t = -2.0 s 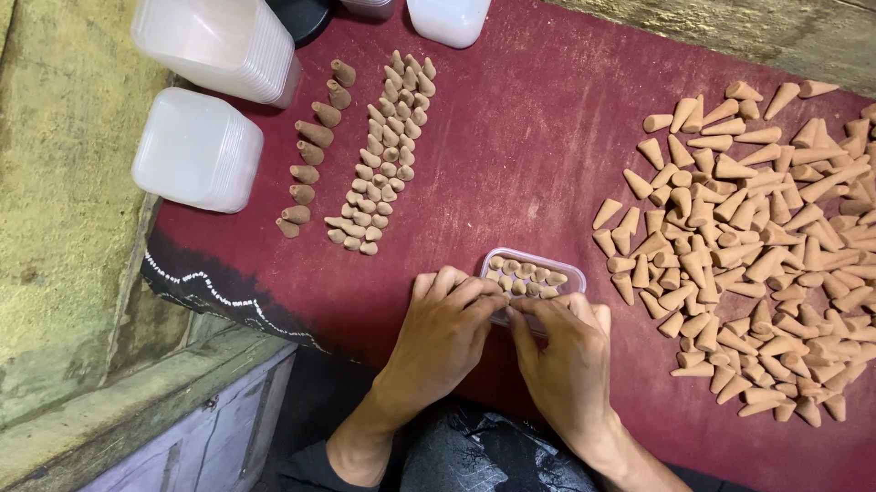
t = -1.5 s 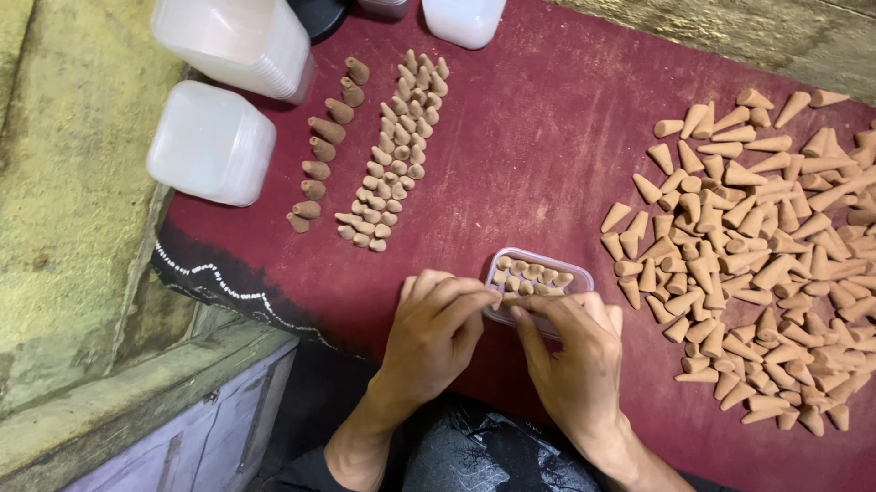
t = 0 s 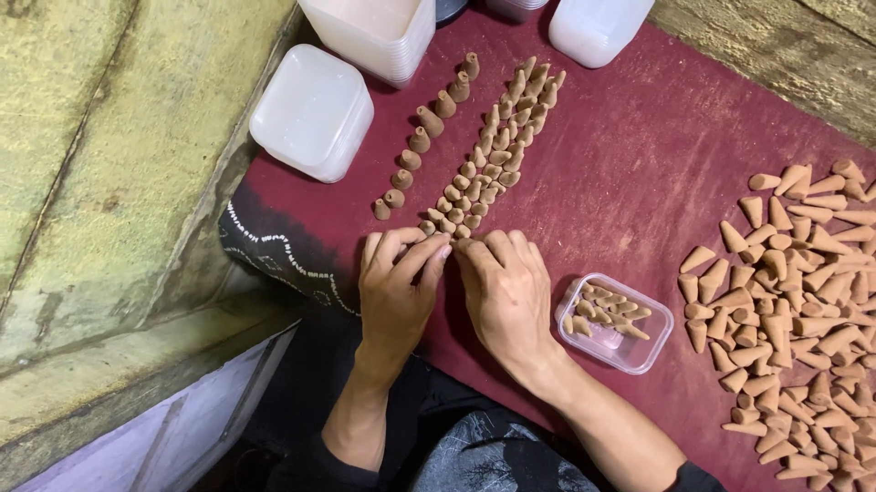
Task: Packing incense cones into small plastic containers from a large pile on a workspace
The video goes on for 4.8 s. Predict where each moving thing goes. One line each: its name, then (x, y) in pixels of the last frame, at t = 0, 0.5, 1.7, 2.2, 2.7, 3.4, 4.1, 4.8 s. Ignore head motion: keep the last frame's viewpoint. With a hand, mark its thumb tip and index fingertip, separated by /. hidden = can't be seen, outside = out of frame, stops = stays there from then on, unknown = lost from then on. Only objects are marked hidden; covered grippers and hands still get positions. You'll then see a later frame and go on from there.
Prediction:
small tan incense cone: (453, 242) (464, 265) (646, 350) (624, 349) (624, 337) hidden hidden hidden
small tan incense cone: hidden hidden hidden hidden hidden (431, 230) (422, 233) (603, 346)
left hand: (446, 242)/(447, 234) (452, 261)/(455, 254) (637, 355)/(645, 343) (619, 344)/(623, 335) (608, 338)/(616, 325) (417, 237)/(415, 218) (419, 244)/(416, 230) (588, 350)/(596, 335)
right hand: (462, 253)/(460, 252) (477, 276)/(480, 274) (638, 363)/(638, 348) (620, 345)/(625, 346) (627, 344)/(634, 334) (441, 244)/(438, 241) (438, 240)/(432, 237) (625, 363)/(619, 356)

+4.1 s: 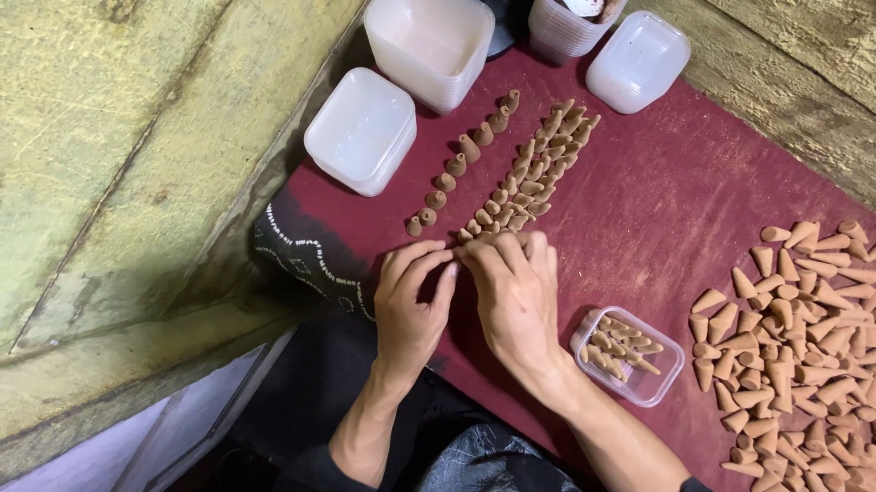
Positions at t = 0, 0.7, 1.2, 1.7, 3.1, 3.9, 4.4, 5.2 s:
small clear plastic container: (627, 355) (627, 355) (627, 355) (627, 355) (630, 363) (633, 374) (630, 372) (651, 380)
small tan incense cone: hidden hidden hidden hidden (625, 372) (630, 384) (625, 384) (649, 389)
small tan incense cone: hidden hidden hidden hidden (641, 379) (642, 390) (634, 388) (652, 394)
small tan incense cone: (456, 251) (608, 372) (655, 393) (636, 377) (649, 384) (653, 396) (647, 394) (669, 403)
left hand: (452, 262)/(451, 249) (609, 378)/(618, 364) (679, 423)/(683, 389) (657, 409)/(652, 385) (633, 402)/(630, 328) (634, 414)/(631, 345) (630, 416)/(617, 328) (695, 352)/(706, 297)
right hand: (471, 260)/(464, 257) (645, 393)/(640, 386) (693, 417)/(692, 404) (659, 393)/(654, 383) (655, 406)/(683, 365) (664, 410)/(685, 372) (663, 412)/(692, 368) (759, 403)/(769, 388)

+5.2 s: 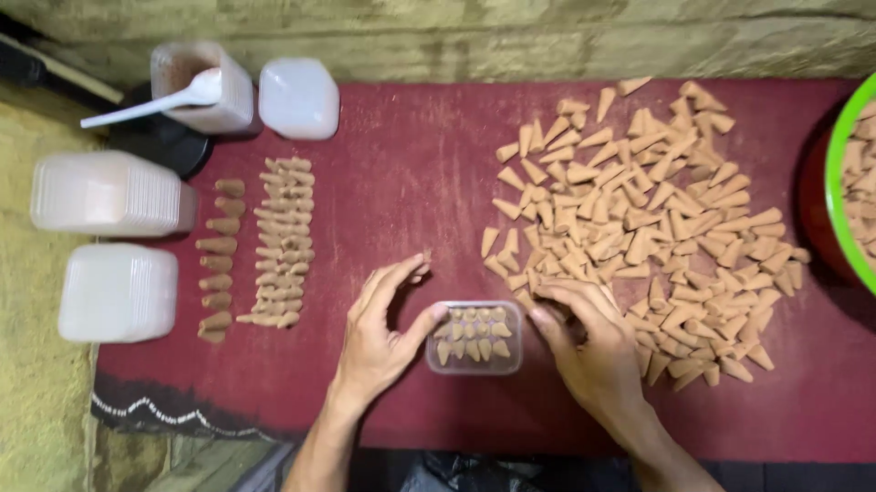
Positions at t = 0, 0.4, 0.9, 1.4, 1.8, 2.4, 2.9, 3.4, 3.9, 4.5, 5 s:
orange-tan incense cone: hidden hidden (506, 238) (506, 267) (498, 305) (507, 318) (508, 321) (509, 322) (506, 325) stops
left hand: (442, 307)/(421, 257) (498, 250)/(504, 217) (497, 246)/(507, 231) (501, 272)/(503, 257) (503, 314)/(499, 298) (510, 333)/(504, 313) (512, 333)/(505, 316) (508, 330)/(503, 316) (504, 336)/(513, 311) (505, 328)/(506, 293) (480, 338)/(503, 306)
right hand: (536, 311)/(540, 292) (526, 261)/(513, 245) (514, 256)/(505, 240) (507, 273)/(507, 255) (508, 314)/(502, 300) (513, 326)/(517, 313) (522, 332)/(520, 322) (526, 335)/(513, 328) (513, 342)/(501, 328) (505, 349)/(502, 328) (500, 352)/(503, 335)

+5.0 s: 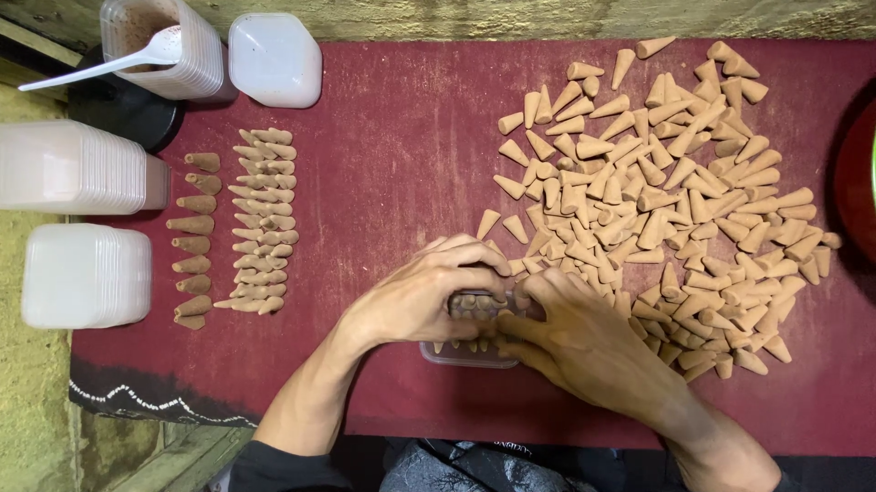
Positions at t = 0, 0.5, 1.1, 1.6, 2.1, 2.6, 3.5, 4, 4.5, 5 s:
orange-tan incense cone: hidden hidden hidden hidden hidden hidden (492, 256) (503, 283) (506, 318) (504, 321)
left hand: (477, 332)/(502, 298) (503, 343)/(511, 305) (514, 346)/(517, 302) (508, 342)/(515, 308) (503, 342)/(512, 306) (500, 316)/(504, 279) (478, 259)/(484, 244) (498, 294)/(507, 272) (501, 336)/(511, 306) (487, 328)/(493, 310)
right hand: (498, 348)/(501, 328) (502, 363)/(508, 328) (503, 359)/(496, 318) (503, 357)/(518, 330) (507, 358)/(496, 317) (512, 321)/(510, 282) (508, 271)/(511, 257) (503, 288)/(507, 275) (517, 349)/(514, 333) (509, 348)/(512, 331)

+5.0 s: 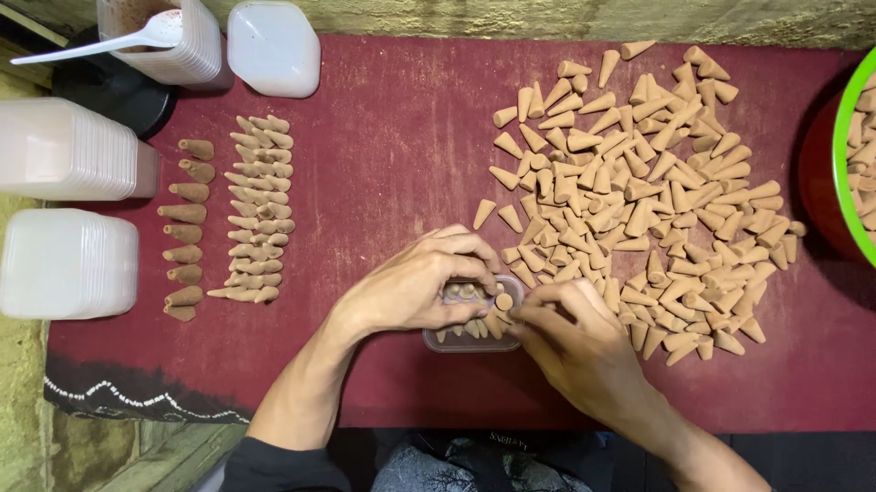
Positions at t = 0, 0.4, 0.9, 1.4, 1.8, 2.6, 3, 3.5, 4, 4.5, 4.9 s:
orange-tan incense cone: (504, 302) (507, 306) (512, 311) (517, 317) (557, 320) (528, 318) (516, 317) (509, 309) (515, 313) (516, 315) hidden
left hand: (488, 309)/(493, 292) (476, 314)/(491, 280) (478, 310)/(483, 293) (481, 314)/(493, 300) (504, 351)/(513, 332) (504, 369)/(511, 328) (492, 311)/(498, 306) (492, 316)/(498, 298) (510, 305)/(497, 296) (515, 297)/(501, 289) (514, 301)/(504, 295)
right hand: (509, 327)/(513, 312) (490, 333)/(493, 304) (484, 332)/(495, 315) (516, 335)/(503, 303) (557, 328)/(547, 307) (526, 339)/(513, 317) (519, 335)/(507, 311) (521, 336)/(516, 324) (517, 332)/(516, 310) (519, 331)/(518, 319) (518, 328)/(522, 306)

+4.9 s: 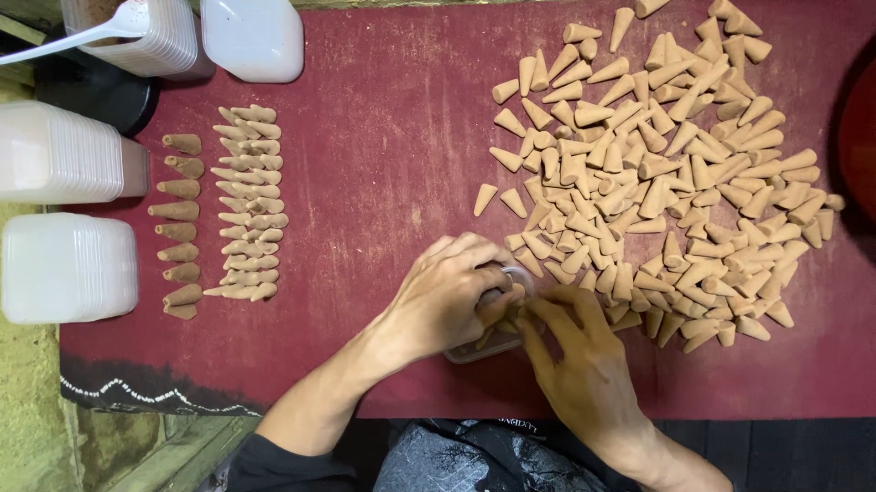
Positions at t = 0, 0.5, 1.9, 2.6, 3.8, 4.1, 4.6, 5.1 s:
left hand: (518, 293)/(509, 286) (500, 310)/(514, 288) (486, 317)/(503, 292) (463, 348)/(490, 304) (484, 343)/(507, 296) (489, 337)/(515, 285) (458, 352)/(504, 285) (461, 345)/(503, 285)
right hand: (523, 322)/(527, 298) (522, 319)/(517, 304) (525, 327)/(522, 305) (517, 350)/(523, 330) (506, 352)/(506, 324) (498, 356)/(503, 336) (487, 356)/(494, 334) (486, 355)/(491, 335)

